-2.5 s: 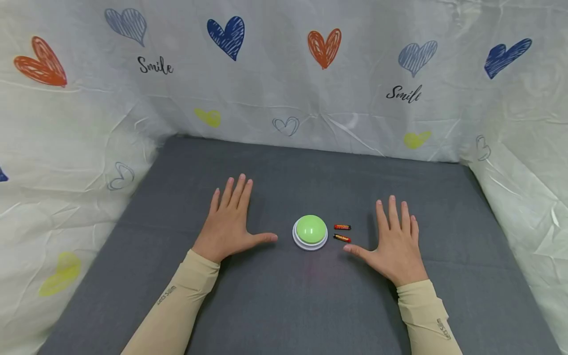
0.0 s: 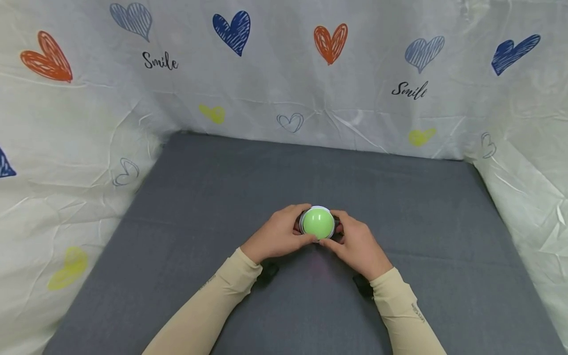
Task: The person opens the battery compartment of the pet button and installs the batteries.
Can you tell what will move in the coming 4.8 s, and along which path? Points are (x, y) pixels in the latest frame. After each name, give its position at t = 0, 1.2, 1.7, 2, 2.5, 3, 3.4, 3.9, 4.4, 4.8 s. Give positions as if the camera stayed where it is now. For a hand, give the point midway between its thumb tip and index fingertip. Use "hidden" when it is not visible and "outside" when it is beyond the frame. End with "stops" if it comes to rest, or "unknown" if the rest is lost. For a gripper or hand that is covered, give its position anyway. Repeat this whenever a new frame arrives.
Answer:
white battery cover: hidden (316, 237) (314, 237) (314, 237) (313, 237) (312, 236) (310, 234) (313, 234) (372, 236) (374, 238)
left hand: (298, 220) (298, 239) (299, 240) (299, 240) (299, 241) (298, 240) (299, 235) (301, 228) stops
right hand: (307, 224) (308, 241) (302, 241) (300, 239) (299, 240) (299, 241) (299, 238) (302, 238) (355, 240) (334, 223)

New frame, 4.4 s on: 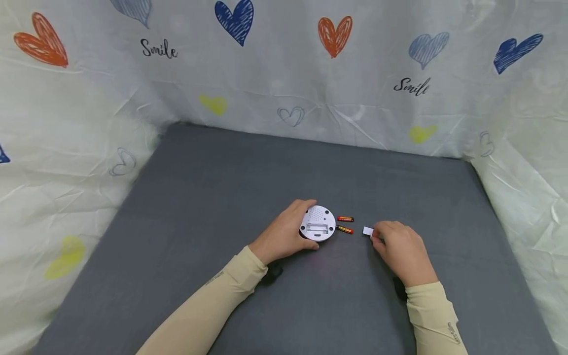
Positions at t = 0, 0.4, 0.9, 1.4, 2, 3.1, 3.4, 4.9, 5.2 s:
red and black battery: (345, 219) (346, 219) (349, 215) (318, 227) stops
red and black battery: (345, 230) (345, 230) (345, 230) hidden hidden (345, 229) (344, 230) (321, 230) (320, 230)
right hand: (354, 236) (333, 218) (328, 218) (302, 228) (310, 223) (328, 223) (322, 226) (293, 215) (294, 215)

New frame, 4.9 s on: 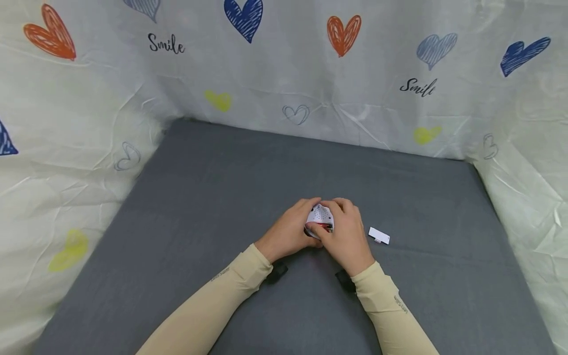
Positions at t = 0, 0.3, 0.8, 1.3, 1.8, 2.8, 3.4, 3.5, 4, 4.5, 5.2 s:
white battery cover: (379, 236) (379, 236) (379, 236) (381, 233) (379, 231) (344, 246) (344, 237) (343, 235) (345, 233) (330, 224) (321, 227)
right hand: (298, 213) (299, 213) (303, 211) (351, 227) (358, 235) (329, 235) (323, 239) (325, 239) (331, 238) (318, 230) (306, 227)

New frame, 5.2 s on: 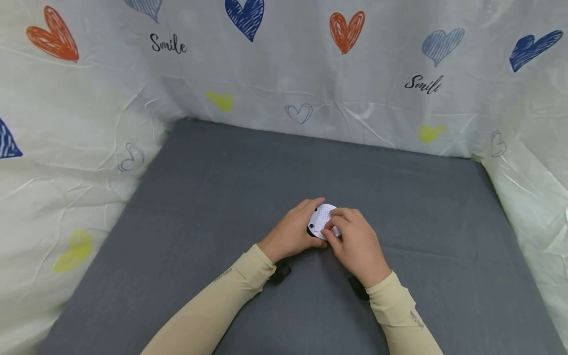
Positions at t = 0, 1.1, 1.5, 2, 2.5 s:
right hand: (309, 228) (317, 220) (321, 223) stops

